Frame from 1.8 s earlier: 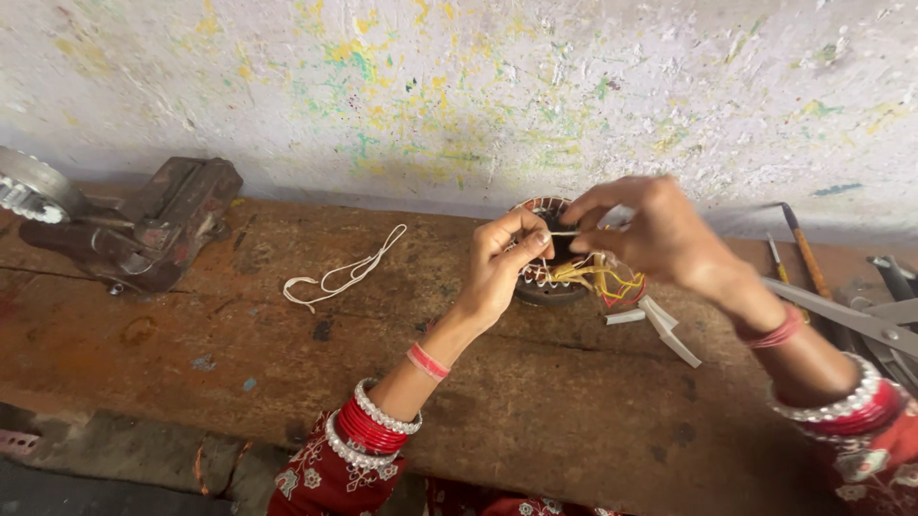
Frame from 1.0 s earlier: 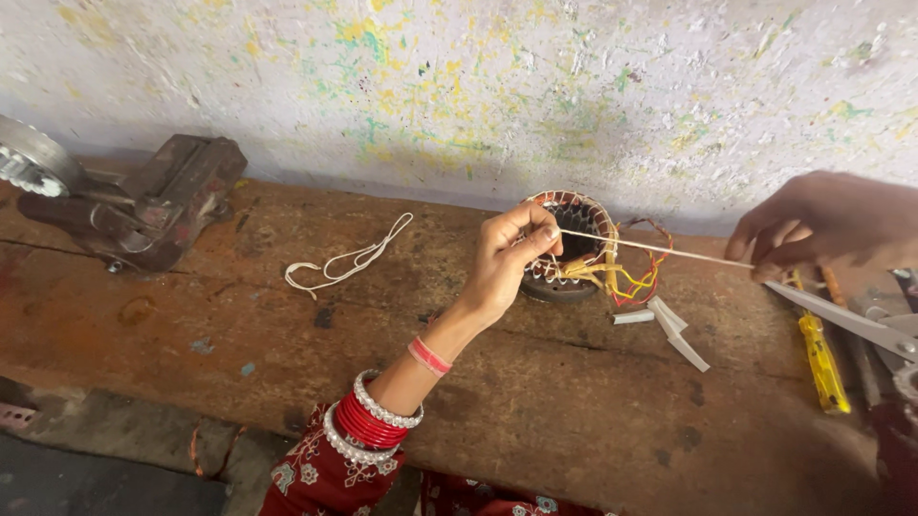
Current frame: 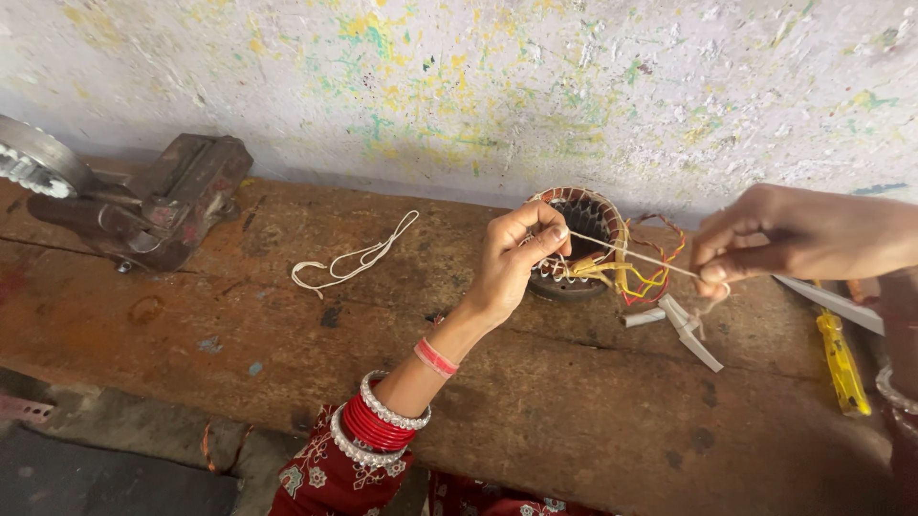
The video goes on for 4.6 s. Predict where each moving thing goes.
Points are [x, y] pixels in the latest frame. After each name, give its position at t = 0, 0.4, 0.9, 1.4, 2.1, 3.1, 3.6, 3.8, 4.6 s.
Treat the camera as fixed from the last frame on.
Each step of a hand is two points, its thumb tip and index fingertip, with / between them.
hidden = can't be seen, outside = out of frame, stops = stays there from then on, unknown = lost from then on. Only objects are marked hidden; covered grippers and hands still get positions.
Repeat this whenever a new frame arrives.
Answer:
white lacing string: [631, 254] [596, 253] [622, 235] [656, 249] [642, 328] [613, 308] [642, 309] [699, 339] [638, 275]
left hand: [562, 230]/[565, 242] [560, 229]/[562, 242] [560, 233]/[563, 245] [560, 231]/[563, 244] [599, 251]/[593, 253] [591, 257]/[588, 254] [598, 250]/[594, 252] [601, 249]/[596, 249] [598, 241]/[596, 240]
right hand: [706, 265]/[696, 279] [606, 239]/[605, 217] [648, 244]/[648, 233] [753, 262]/[759, 262] [683, 384]/[686, 389] [653, 350]/[638, 357] [736, 433]/[717, 427] [836, 464]/[811, 461] [684, 313]/[671, 291]

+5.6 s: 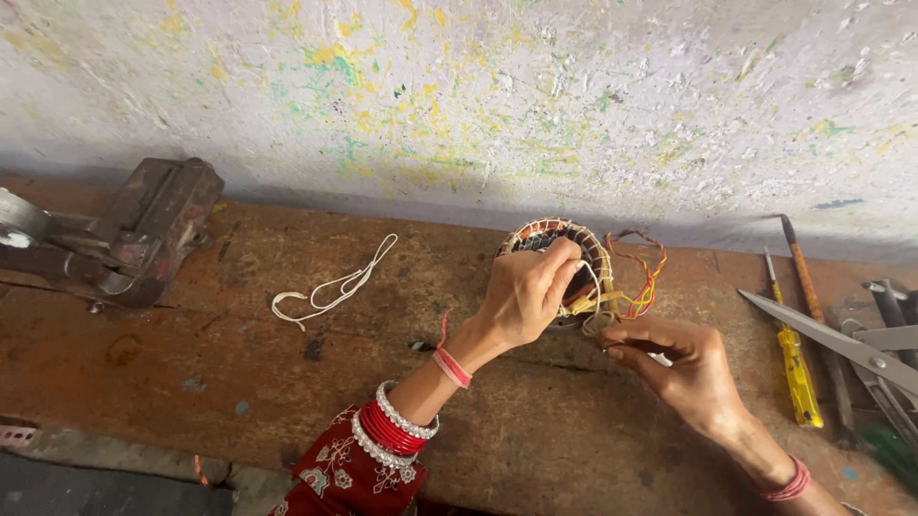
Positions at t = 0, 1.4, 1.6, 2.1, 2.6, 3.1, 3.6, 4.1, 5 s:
white lacing string: [595, 308] [602, 311] [603, 311] [607, 311] [601, 304] [597, 281] [590, 271] [591, 314] [576, 303]
right hand: [617, 353]/[608, 333] [620, 372]/[633, 364] [623, 364]/[639, 358] [626, 353]/[640, 349] [615, 353]/[621, 342] [597, 338]/[579, 320] [626, 305]/[596, 292] [594, 268]/[598, 283] [575, 260]/[582, 253]

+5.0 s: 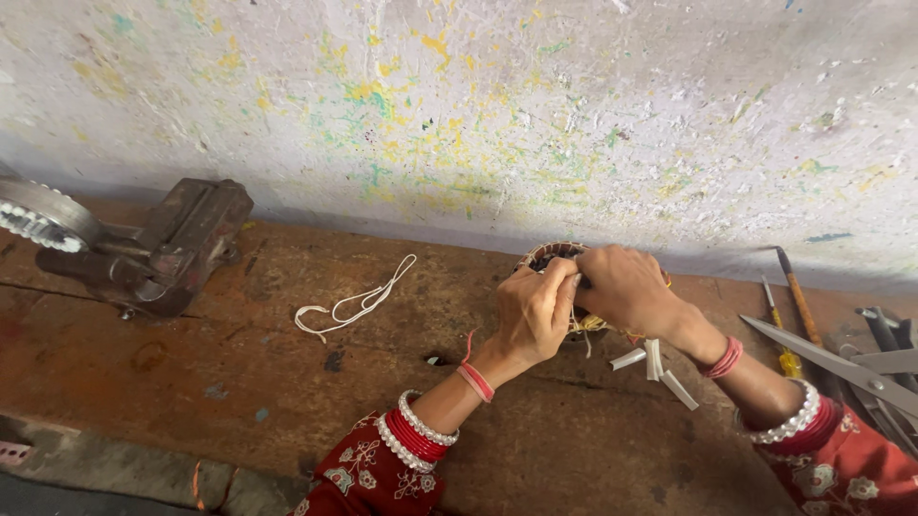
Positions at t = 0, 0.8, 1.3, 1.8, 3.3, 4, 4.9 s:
white lacing string: [582, 330] [578, 269] [584, 292] [595, 293] [580, 299] [594, 302] [594, 301]
left hand: [575, 274]/[577, 276] [566, 277]/[565, 279] [564, 278]/[564, 279] [565, 277]/[564, 282] [574, 282]/[572, 282] [585, 286]/[582, 286] [591, 297]/[587, 291]
right hand: [581, 289]/[588, 283] [591, 294]/[593, 289] [588, 275]/[586, 268] [642, 210]/[648, 216] [596, 331]/[577, 318] [583, 327]/[614, 301] [578, 328]/[569, 307]

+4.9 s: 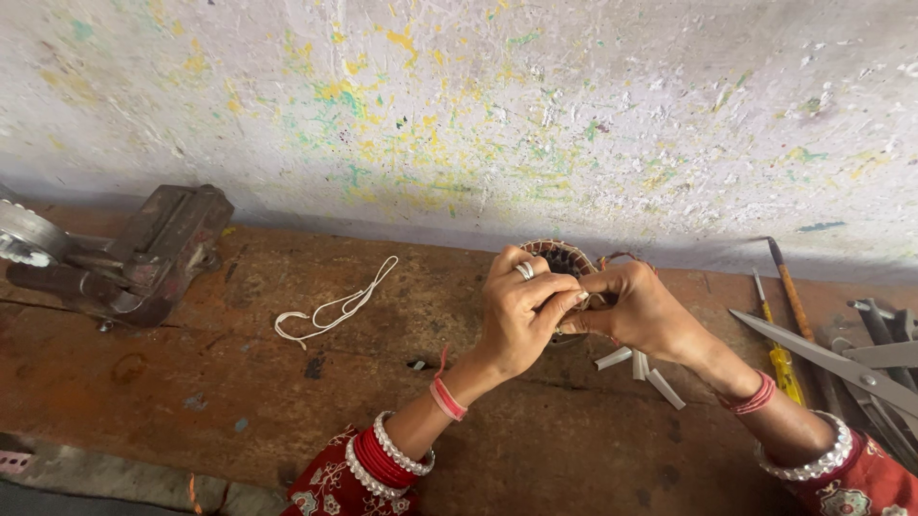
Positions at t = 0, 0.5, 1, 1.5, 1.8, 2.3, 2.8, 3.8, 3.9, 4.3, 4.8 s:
white lacing string: [584, 297] [577, 307] [570, 318] [572, 317] [572, 317] [579, 314] [581, 303] [583, 307] [581, 307] [588, 304] [588, 315]
left hand: [579, 293]/[575, 288] [594, 307]/[586, 301] [551, 318]/[553, 314] [558, 329]/[557, 315] [556, 326]/[556, 320] [558, 335]/[557, 320] [564, 330]/[554, 317] [572, 325]/[565, 320] stops
right hand: [568, 324]/[560, 303] [572, 323]/[574, 318] [567, 323]/[565, 317] [566, 323]/[566, 318] [567, 323]/[567, 320] [567, 323]/[568, 318] [570, 315]/[566, 311] [576, 310]/[573, 309] [579, 306]/[572, 305] [620, 283]/[612, 270] [614, 322]/[610, 317]

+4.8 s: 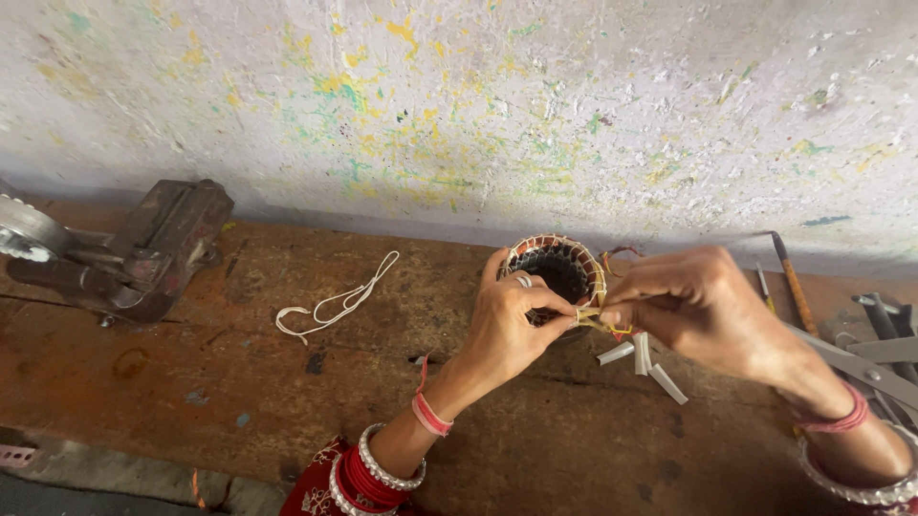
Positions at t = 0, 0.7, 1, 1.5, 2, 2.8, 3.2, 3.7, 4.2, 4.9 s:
white lacing string: [590, 310] [584, 305] [586, 303] [586, 305] [587, 305] [591, 331] [597, 331] [593, 333] [595, 339] [590, 287]
left hand: [574, 320]/[568, 315] [574, 323]/[564, 313] [580, 345]/[570, 302] [579, 332]/[569, 311] [583, 334]/[568, 317] [591, 328]/[575, 302] [587, 329]/[572, 302] [579, 326]/[571, 303] [578, 329]/[567, 316] [574, 333]/[571, 296]
right hand: [616, 317]/[612, 312] [605, 262]/[602, 292] [602, 274]/[603, 303] [602, 274]/[603, 302] [601, 279]/[601, 305] [617, 357]/[631, 389] [639, 340]/[639, 369] [631, 335]/[634, 367] [615, 360]/[617, 373] [589, 225]/[590, 246]

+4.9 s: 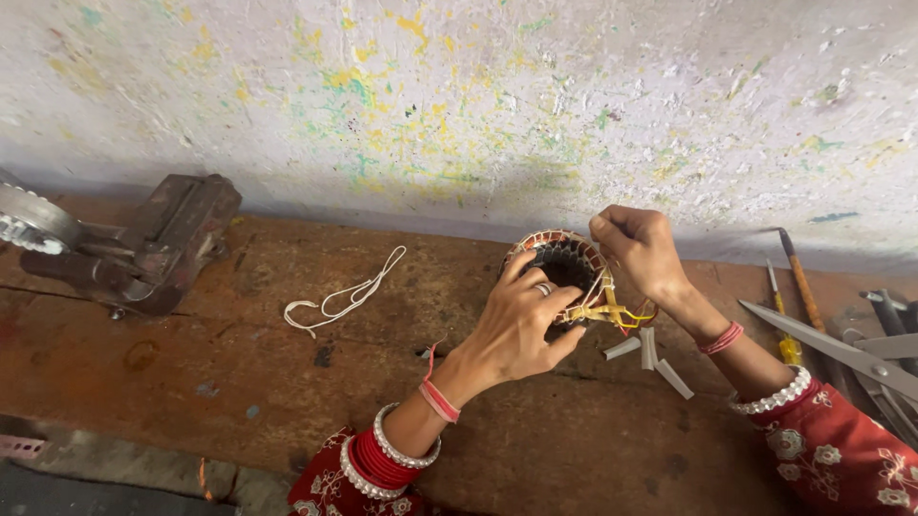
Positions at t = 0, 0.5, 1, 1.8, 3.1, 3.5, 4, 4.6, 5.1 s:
white lacing string: [595, 284] [592, 288] [603, 275] [603, 279] [584, 296] [585, 297] [580, 306] [567, 322] [556, 335]
left hand: [580, 329]/[577, 291] [579, 312]/[574, 296] [582, 300]/[576, 297] [584, 297]/[581, 298] [581, 335]/[573, 303] [572, 333]/[565, 304] [578, 331]/[556, 311] [595, 353]/[564, 303] [579, 323]/[542, 313]
right hand: [595, 221]/[596, 243] [596, 221]/[597, 245] [611, 199]/[618, 233] [614, 275]/[626, 228] [604, 244]/[595, 271] [597, 236]/[591, 272] [593, 247]/[593, 283] [568, 275]/[564, 304] [542, 385]/[521, 375]

